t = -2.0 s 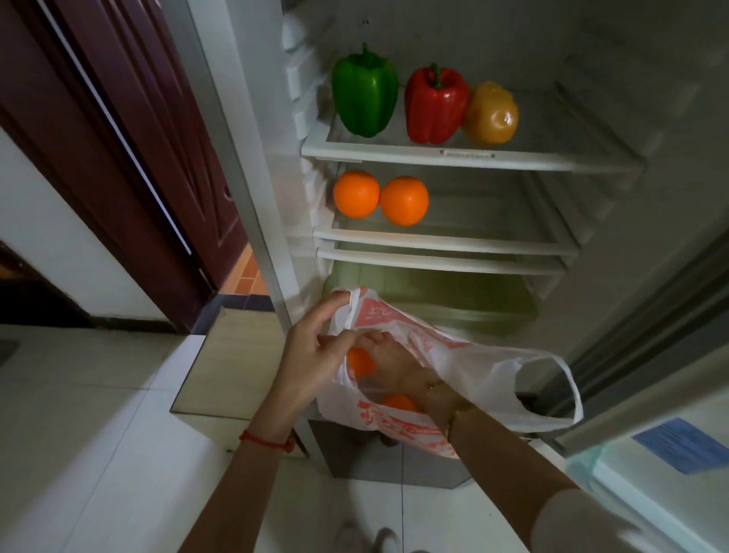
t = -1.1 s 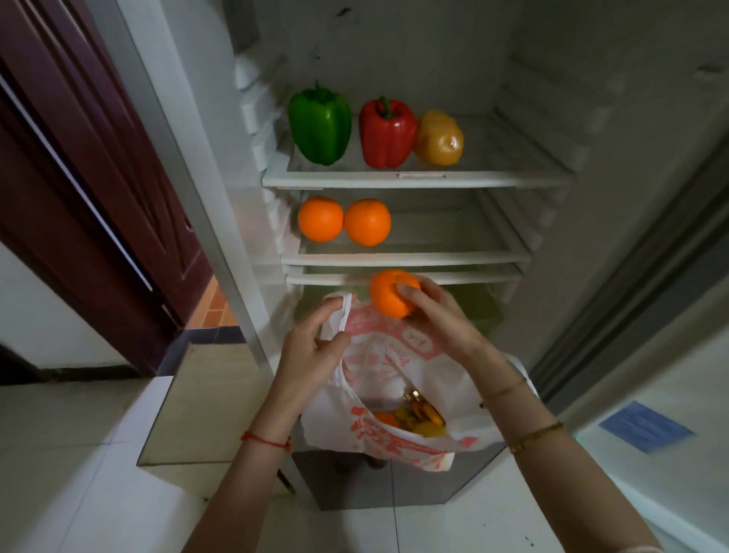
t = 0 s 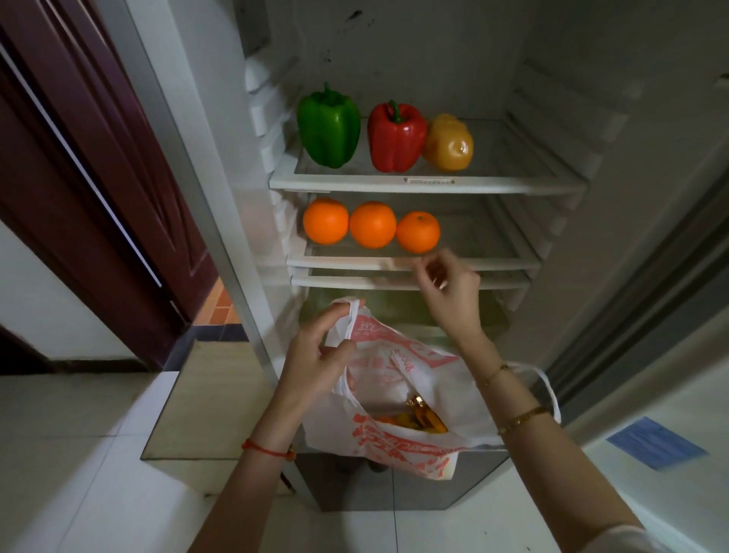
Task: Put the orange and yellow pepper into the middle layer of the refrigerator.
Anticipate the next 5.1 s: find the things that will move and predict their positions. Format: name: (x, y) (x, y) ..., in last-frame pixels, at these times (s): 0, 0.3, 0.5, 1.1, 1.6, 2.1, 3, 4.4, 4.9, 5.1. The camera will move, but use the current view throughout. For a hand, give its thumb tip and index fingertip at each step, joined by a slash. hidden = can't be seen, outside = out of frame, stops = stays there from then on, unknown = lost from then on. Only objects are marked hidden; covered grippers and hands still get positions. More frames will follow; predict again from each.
white plastic bag with red print: (404, 393) (414, 395) (424, 401) (427, 412) (418, 404) (415, 398) (433, 408) (433, 401) (425, 392) (427, 390)
orange: (385, 432) (385, 432) (384, 446) (383, 395) (475, 253) (467, 228) stops
yellow apple: hidden hidden hidden hidden hidden hidden (413, 432) (512, 232) (504, 235) (503, 229)
left hand: (352, 340)/(366, 298) (356, 364)/(366, 326) (357, 379)/(365, 339) (363, 370)/(366, 331) (375, 338)/(388, 302) (368, 338)/(378, 298) (378, 369)/(394, 330) (400, 329)/(416, 292) (401, 323)/(413, 284) (401, 322)/(411, 283)
right hand: (415, 262)/(423, 271) (379, 398)/(382, 393) (373, 432)/(383, 407) (378, 410)/(385, 369) (463, 266)/(500, 239) (453, 236)/(485, 222) (409, 428)/(413, 417) (494, 249)/(530, 208) (492, 249)/(511, 217) (504, 245)/(512, 215)

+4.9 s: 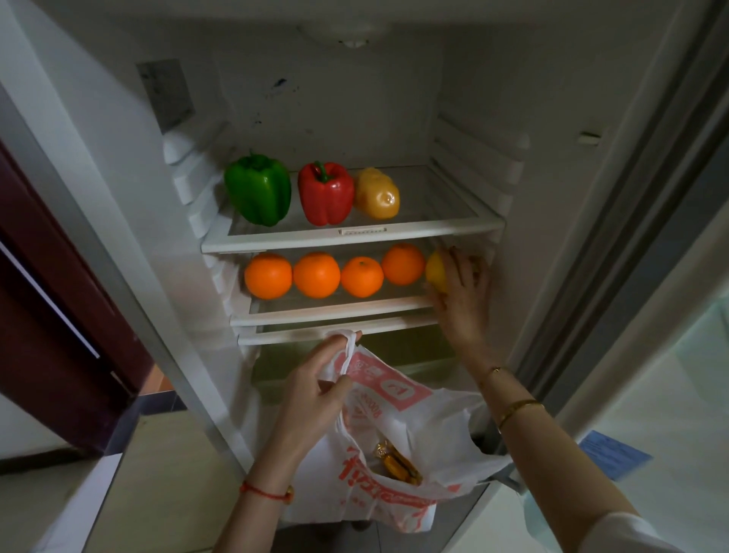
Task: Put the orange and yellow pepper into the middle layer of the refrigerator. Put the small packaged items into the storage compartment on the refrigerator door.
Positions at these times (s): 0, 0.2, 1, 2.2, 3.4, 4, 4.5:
white plastic bag with red print: (382, 445) (383, 442) (368, 453) (377, 445) (429, 485) (431, 485) (422, 483)
yellow and gold snack packets: (398, 462) (398, 462) (398, 462) (372, 468) (602, 525) (555, 503) (557, 504)
left hand: (351, 374)/(357, 334) (351, 373)/(355, 333) (327, 395)/(333, 357) (336, 423)/(341, 382) (438, 418)/(453, 382) (436, 422)/(452, 385) (417, 416)/(432, 379)
right hand: (433, 285)/(445, 254) (443, 280)/(446, 251) (386, 409)/(383, 408) (370, 479)/(372, 452) (592, 505)/(609, 512) (539, 500)/(563, 499) (554, 468)/(569, 496)

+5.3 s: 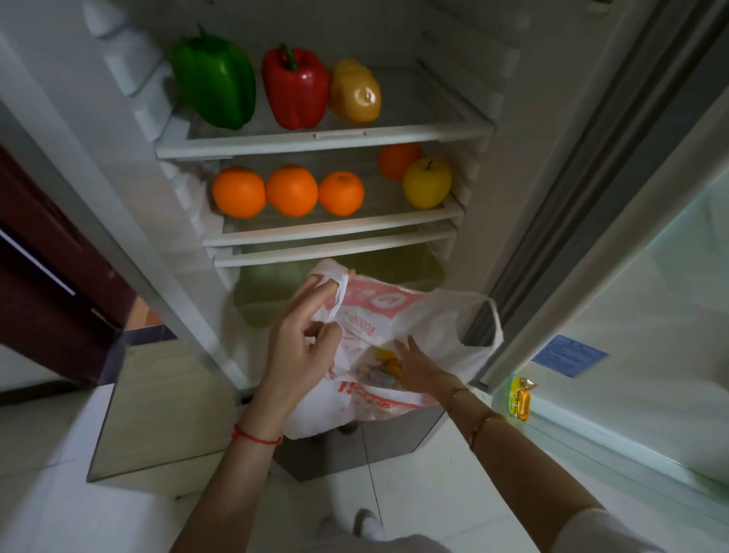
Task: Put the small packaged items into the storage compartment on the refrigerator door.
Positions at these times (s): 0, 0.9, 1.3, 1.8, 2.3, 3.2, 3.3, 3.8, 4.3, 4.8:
white plastic bag with red print: (376, 353) (372, 369) (374, 370) (384, 374) (384, 348) (432, 383) (436, 378) (424, 371) (392, 382) (373, 379)
yellow and gold snack packets: (387, 364) (376, 369) (375, 372) (406, 334) (422, 306) (572, 415) (562, 410) (534, 409) (540, 410) (540, 410)
gold and blue snack packets: hidden hidden hidden (388, 390) (388, 390) (388, 390) (388, 390) (388, 390) (388, 390) (368, 387)
left hand: (336, 323)/(347, 286) (340, 347)/(353, 309) (342, 341)/(353, 302) (366, 326)/(381, 292) (360, 298)/(376, 260) (442, 336)/(463, 300) (435, 337)/(460, 300) (406, 335)/(423, 296) (361, 346)/(380, 300) (320, 361)/(331, 316)
right hand: (395, 376)/(395, 342) (385, 368)/(387, 346) (382, 370)/(384, 358) (392, 340)/(396, 329) (413, 316)/(425, 312) (556, 411)/(568, 434) (547, 404)/(566, 433) (524, 397)/(545, 424) (409, 364)/(408, 362) (356, 387)/(357, 373)

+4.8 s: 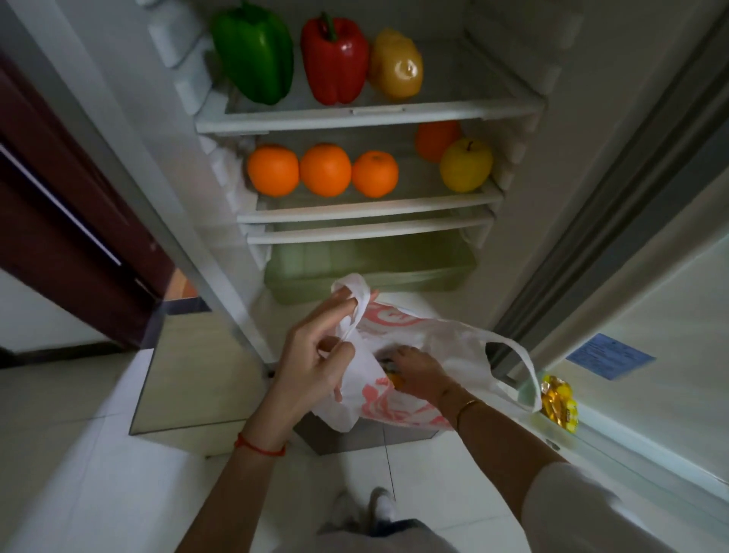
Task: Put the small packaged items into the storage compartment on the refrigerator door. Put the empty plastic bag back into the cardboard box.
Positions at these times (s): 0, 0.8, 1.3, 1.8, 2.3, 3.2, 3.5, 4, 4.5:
white plastic bag with red print: (399, 365) (401, 357) (442, 351) (452, 360) (444, 362) (390, 349) (350, 376) (226, 450) (132, 427)
gold and blue snack packets: (391, 372) (403, 359) (537, 353) (565, 398) (559, 395) (553, 413) stops
left hand: (346, 342)/(359, 298) (375, 313)/(396, 267) (456, 288)/(476, 246) (482, 307)/(493, 264) (460, 311)/(478, 265) (344, 331)/(356, 275) (268, 371)/(266, 300) (88, 439)/(44, 397) outside
right hand: (380, 371)/(380, 358) (392, 366)/(403, 360) (539, 375)/(538, 373) (559, 401)/(573, 423) (566, 396)/(583, 407) (486, 320)/(517, 307) (435, 318)/(441, 337) (283, 384)/(293, 396) (156, 360)/(166, 372)

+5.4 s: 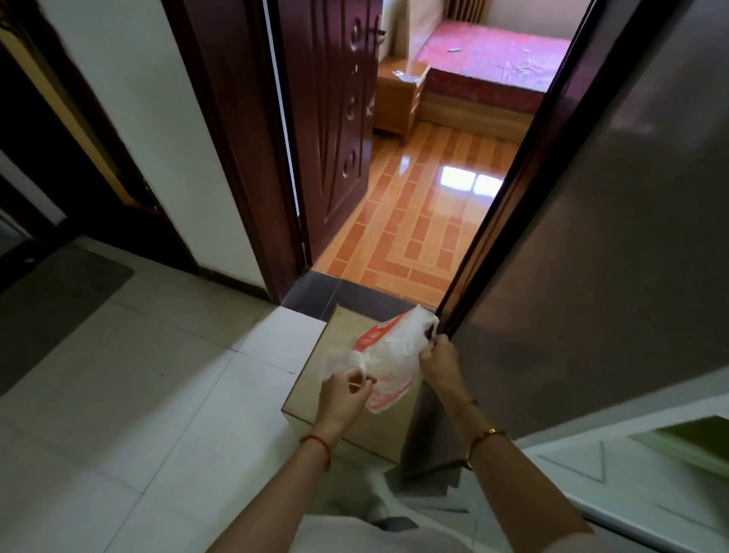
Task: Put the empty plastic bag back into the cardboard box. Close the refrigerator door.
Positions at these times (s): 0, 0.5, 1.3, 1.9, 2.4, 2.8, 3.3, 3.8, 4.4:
white plastic bag with red print: (385, 359) (387, 367) (406, 385) (423, 384) (404, 444) stops
left hand: (375, 381)/(372, 390) (426, 376)/(424, 371) (389, 381)/(394, 348) (460, 550)/(484, 521) outside unknown
right hand: (422, 351)/(426, 346) (433, 333)/(447, 323) (452, 407)/(466, 386) outside unknown

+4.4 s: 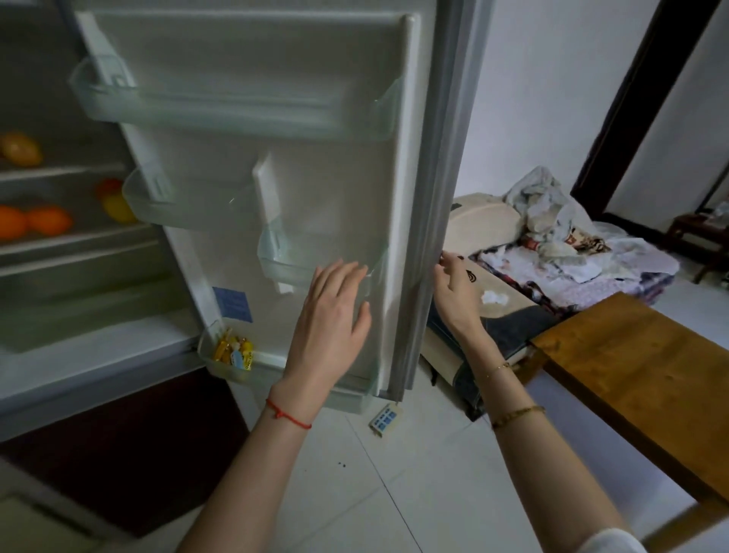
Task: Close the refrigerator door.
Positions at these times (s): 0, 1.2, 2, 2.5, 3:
refrigerator door: (279, 200) (165, 295) (30, 242) (35, 205) (57, 195)
left hand: (364, 302)/(362, 266) (106, 549)/(89, 503) outside outside outside
right hand: (435, 265)/(433, 255) (148, 484)/(143, 407) outside outside outside

